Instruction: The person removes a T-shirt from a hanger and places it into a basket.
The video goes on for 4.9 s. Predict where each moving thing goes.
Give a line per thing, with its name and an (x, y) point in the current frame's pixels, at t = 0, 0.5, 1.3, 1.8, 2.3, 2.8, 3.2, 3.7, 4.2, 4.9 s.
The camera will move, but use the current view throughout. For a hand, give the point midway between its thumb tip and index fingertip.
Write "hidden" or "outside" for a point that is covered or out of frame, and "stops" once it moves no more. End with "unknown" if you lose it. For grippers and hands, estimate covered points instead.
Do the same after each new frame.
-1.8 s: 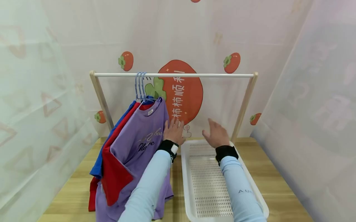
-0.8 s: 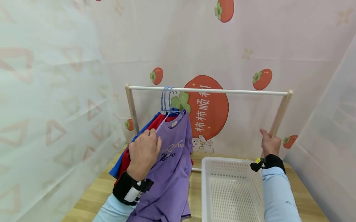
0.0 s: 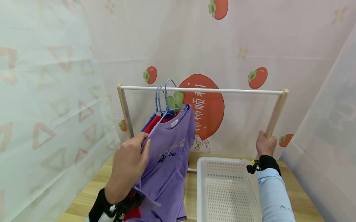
purple T-shirt: (166, 159) (170, 174) (171, 187) (162, 185) (162, 187) (162, 190) (164, 189) (168, 187) (172, 181) (177, 180)
light blue wire hanger: (167, 110) (167, 143) (177, 166) (188, 163) (186, 166) (185, 164) (192, 158) (204, 164) (209, 175) (234, 142)
left hand: (146, 141) (149, 174) (160, 199) (172, 195) (176, 201) (177, 210) unknown

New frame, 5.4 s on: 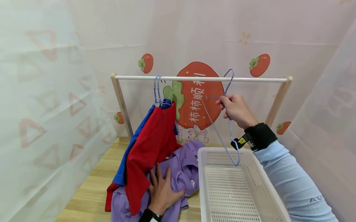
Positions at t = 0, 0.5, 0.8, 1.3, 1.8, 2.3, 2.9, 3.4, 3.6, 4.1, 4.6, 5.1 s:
purple T-shirt: (175, 173) (172, 175) (171, 178) (165, 197) (165, 198) (179, 190) (232, 196) (227, 201) (226, 200) (227, 197) stops
light blue wire hanger: (225, 108) (211, 112) stops
left hand: (174, 179) (164, 172) (162, 172) (161, 179) (164, 176) (193, 152) (239, 163) (224, 189) (217, 188) (154, 151) (135, 142) (139, 140)
right hand: (217, 102) (219, 132) (192, 160) (167, 180) (173, 174) (200, 155) (251, 170) (230, 192) (226, 186) (264, 134) (256, 124) (260, 122)

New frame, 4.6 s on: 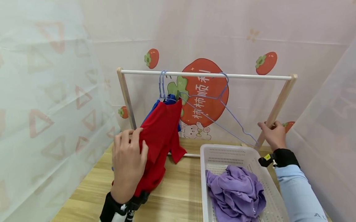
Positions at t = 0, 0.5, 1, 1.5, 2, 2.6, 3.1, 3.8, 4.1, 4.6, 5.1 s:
red T-shirt: (157, 145) (160, 143) (164, 145) (165, 145) (162, 138) (166, 151) (163, 172) (163, 170) (162, 171) (158, 173) (157, 176)
light blue wire hanger: (165, 99) (165, 99) (165, 99) (165, 98) (162, 91) (169, 123) (179, 151) (182, 153) (185, 153) (183, 155) (183, 150)
left hand: (140, 136) (144, 135) (150, 136) (153, 131) (146, 131) (151, 163) (163, 183) (167, 186) (170, 187) (175, 186) (182, 179)
right hand: (260, 123) (265, 121) (266, 122) (267, 122) (266, 121) (266, 121) (265, 122) (232, 173) (193, 166) (179, 163) (179, 158)

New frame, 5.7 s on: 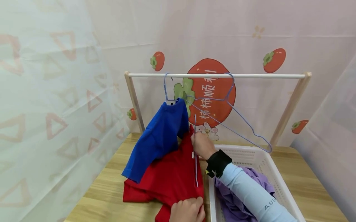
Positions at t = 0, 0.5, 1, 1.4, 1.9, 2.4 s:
light blue wire hanger: (195, 151) (203, 142) (205, 158) (212, 169) (232, 137) (211, 109)
left hand: (196, 208) (187, 210) (182, 196) (181, 177) (188, 172) (190, 178)
right hand: (191, 140) (199, 135) (200, 150) (210, 167) (218, 127) (204, 99)

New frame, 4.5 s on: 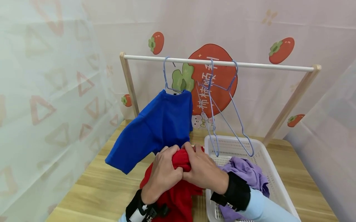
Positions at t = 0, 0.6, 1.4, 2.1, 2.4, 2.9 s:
red T-shirt: (179, 182) (216, 180) (235, 193) (243, 182) stops
blue T-shirt: (159, 126) (159, 126) (159, 126) (159, 126) (159, 126) (168, 129)
left hand: (176, 165) (221, 159) (254, 165) (184, 152) (160, 132) (137, 109)
right hand: (179, 162) (219, 162) (254, 170) (284, 121) (284, 106) (279, 101)

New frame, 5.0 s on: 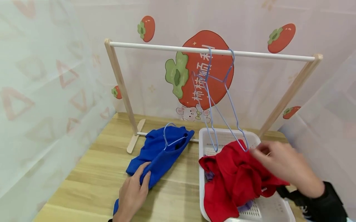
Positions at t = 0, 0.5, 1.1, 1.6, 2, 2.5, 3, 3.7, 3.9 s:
blue T-shirt: (157, 155) (156, 157) (154, 162) (156, 161) (161, 164) (159, 165) (164, 170) (165, 171) hidden
light blue wire hanger: (167, 146) (169, 147) (166, 148) (171, 146) (178, 139) (182, 150) (196, 161) (208, 126) hidden
left hand: (148, 168) (152, 172) (162, 180) (168, 177) (179, 200) (159, 184) (157, 158) (163, 148) unknown
right hand: (250, 153) (183, 173) (162, 156) (166, 147) (172, 130) (174, 133) (188, 156) (196, 114) unknown

